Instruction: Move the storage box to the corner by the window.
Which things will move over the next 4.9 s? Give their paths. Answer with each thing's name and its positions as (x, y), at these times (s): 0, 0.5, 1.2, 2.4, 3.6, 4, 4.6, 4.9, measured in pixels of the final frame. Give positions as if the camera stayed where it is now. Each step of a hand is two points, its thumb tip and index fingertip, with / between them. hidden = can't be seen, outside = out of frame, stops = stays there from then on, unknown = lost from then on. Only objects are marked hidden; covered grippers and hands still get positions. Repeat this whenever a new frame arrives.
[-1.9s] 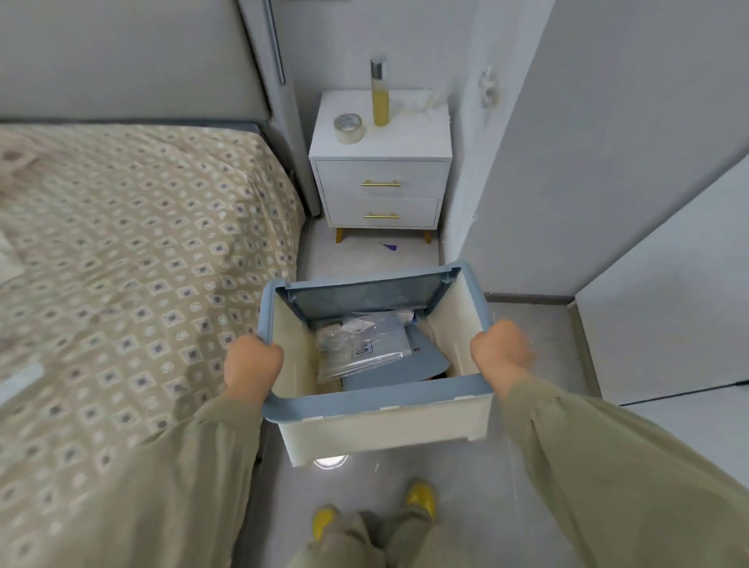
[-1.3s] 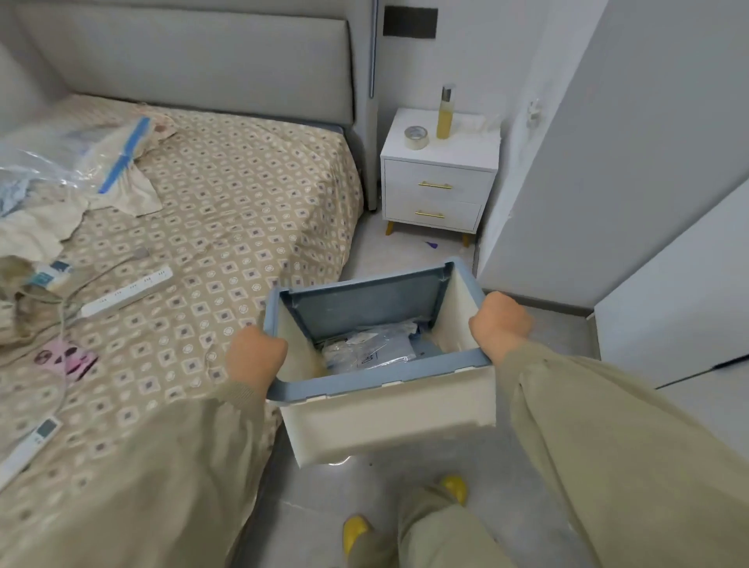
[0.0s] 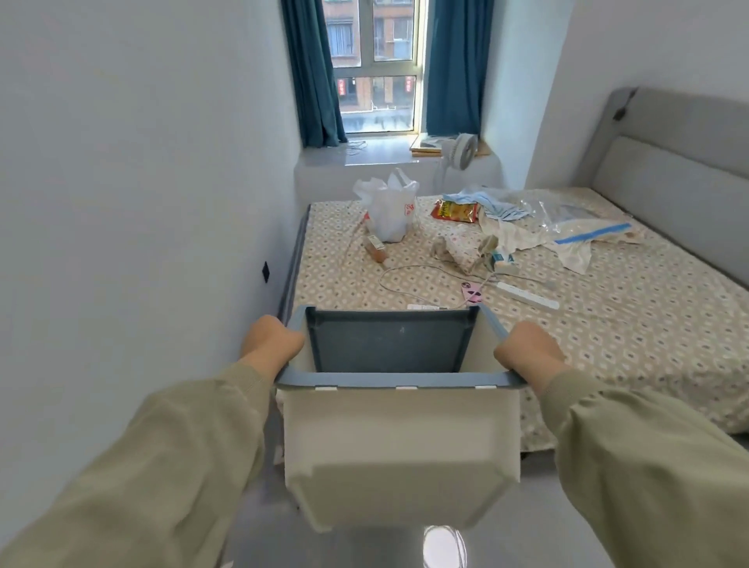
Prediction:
cream storage box with blue rim: (400, 410) (320, 326) (295, 245) (334, 217) (339, 216) (335, 203) (331, 182) (325, 176)
left hand: (290, 344)/(286, 345) (230, 266)/(219, 264) (219, 219)/(214, 219) (292, 190)/(290, 191) (319, 195)/(316, 196) (315, 180)/(309, 179) (317, 160)/(313, 161) (311, 150)/(302, 155)
right hand: (510, 351)/(511, 350) (420, 284)/(424, 284) (362, 205)/(367, 205) (394, 203)/(398, 206) (380, 218)/(383, 219) (381, 194)/(385, 197) (369, 172)/(374, 177) (365, 157)/(370, 162)

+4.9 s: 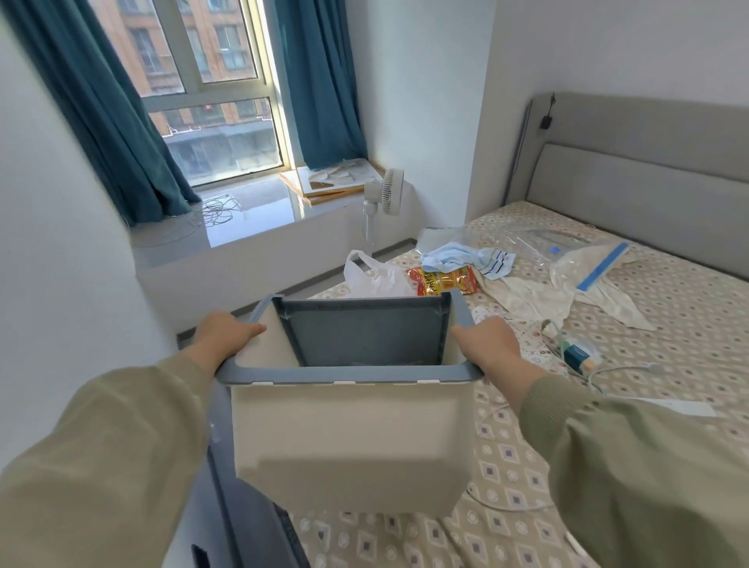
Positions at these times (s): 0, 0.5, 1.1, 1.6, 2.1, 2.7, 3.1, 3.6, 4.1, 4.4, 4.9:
cream storage box with blue rim: (353, 398) (308, 349) (237, 278) (238, 270) (231, 232) (242, 209) (239, 208) (220, 211) (221, 261) (224, 286) (231, 304)
left hand: (264, 326)/(240, 342) (208, 284)/(182, 298) (152, 233)/(136, 243) (148, 230)/(135, 240) (166, 195)/(156, 205) (184, 175)/(175, 184) (191, 180)/(180, 187) (179, 195)/(170, 199) (178, 249)/(174, 257) (184, 284)/(179, 287) (194, 306)/(189, 310)
right hand: (457, 331)/(468, 337) (407, 278)/(419, 283) (318, 231)/(327, 237) (316, 221)/(326, 228) (293, 197)/(298, 202) (299, 180)/(303, 184) (293, 183)/(294, 187) (263, 188)/(260, 189) (258, 240)/(260, 244) (258, 267)/(261, 270) (264, 285)/(263, 286)

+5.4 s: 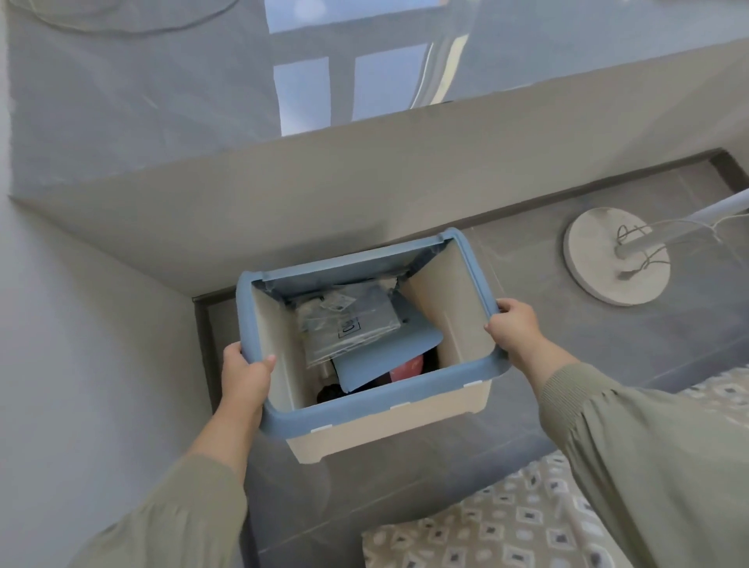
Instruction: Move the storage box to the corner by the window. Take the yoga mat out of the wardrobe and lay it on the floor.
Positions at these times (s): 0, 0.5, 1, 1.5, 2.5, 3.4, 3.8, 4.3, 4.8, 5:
left hand: (270, 354)/(247, 342) (313, 393)/(282, 338) outside unknown
right hand: (494, 326)/(482, 312) (514, 405)/(557, 371) unknown

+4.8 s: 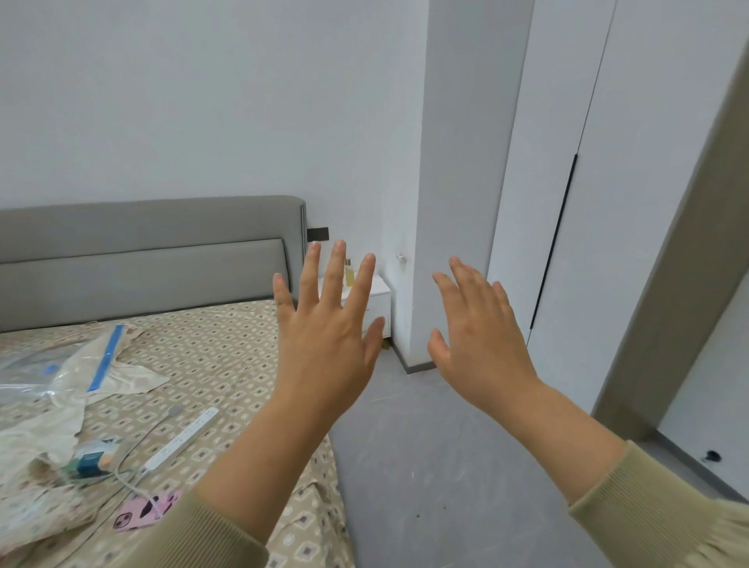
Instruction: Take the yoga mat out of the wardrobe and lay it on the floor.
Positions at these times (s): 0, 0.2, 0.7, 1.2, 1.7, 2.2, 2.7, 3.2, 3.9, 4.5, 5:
white wardrobe door with black handle: (632, 223) (632, 223) (632, 223) (632, 223) (632, 223) (632, 223) (632, 223) (695, 175) (673, 189) (659, 213) (735, 255)
left hand: (378, 313)/(363, 257) (433, 295)/(415, 245) (560, 259)/(537, 233) (505, 233)/(493, 210) (475, 200)/(473, 179) (501, 190)/(502, 178) (534, 193)/(544, 171) (555, 188)/(563, 158) (535, 203)/(551, 186) (516, 224)/(535, 212) (537, 232)/(561, 217)
right hand: (438, 333)/(440, 277) (475, 311)/(479, 261) (590, 249)/(590, 226) (524, 234)/(527, 209) (497, 206)/(503, 186) (522, 191)/(528, 175) (547, 181)/(559, 169) (566, 171)/(570, 169) (544, 179)/(546, 180) (533, 186)/(538, 192) (573, 201)/(581, 206)

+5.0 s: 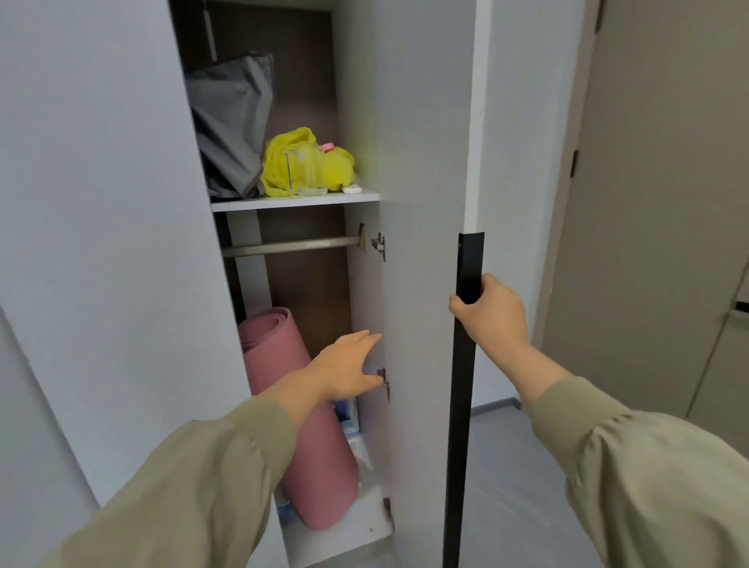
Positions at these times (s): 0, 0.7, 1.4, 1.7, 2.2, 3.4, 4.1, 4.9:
rolled pink yoga mat: (307, 431) (307, 431) (307, 431) (307, 431) (284, 359) (293, 361) (304, 392) (291, 546)
white wardrobe door with black handle: (427, 281) (431, 314) (478, 306) stops
left hand: (383, 377)/(378, 328) (365, 406)/(363, 361) (272, 392)/(272, 364) (286, 362)/(282, 344) (269, 360)/(254, 339) (275, 354)/(277, 329) (294, 369)/(303, 354) (272, 512)/(277, 491)
right hand: (454, 296)/(468, 298) (429, 377)/(448, 388) (313, 361)/(323, 363) (314, 336)/(321, 331) (285, 340)/(267, 318) (308, 334)/(302, 334) (346, 370)/(334, 359) (328, 511)/(316, 483)

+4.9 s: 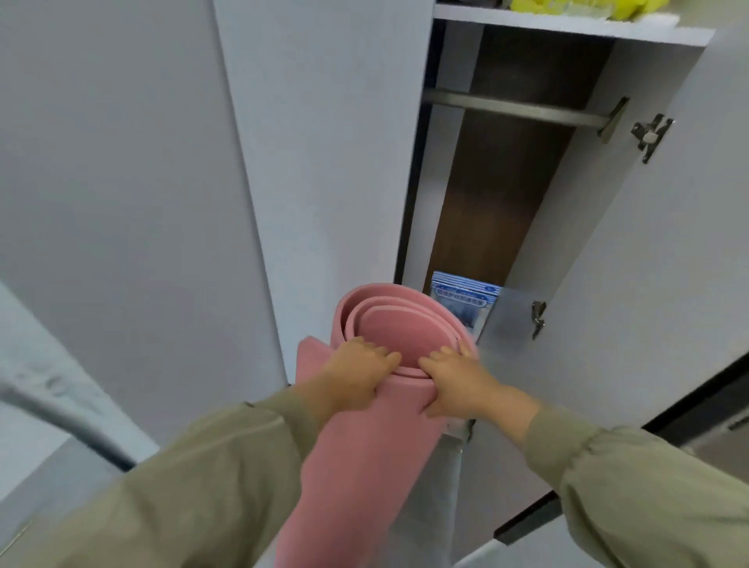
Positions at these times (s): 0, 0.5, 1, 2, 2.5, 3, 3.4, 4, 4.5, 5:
rolled pink yoga mat: (380, 416) (294, 557) outside outside outside outside outside outside outside outside
white wardrobe door with black handle: (638, 299) (638, 299) (638, 299) (586, 307) (487, 273) (436, 389) stops
left hand: (376, 379)/(387, 364) outside outside outside outside outside outside outside outside outside
right hand: (425, 412)/(425, 380) outside outside (583, 489)/(569, 479) (458, 419)/(444, 409) outside outside outside outside outside

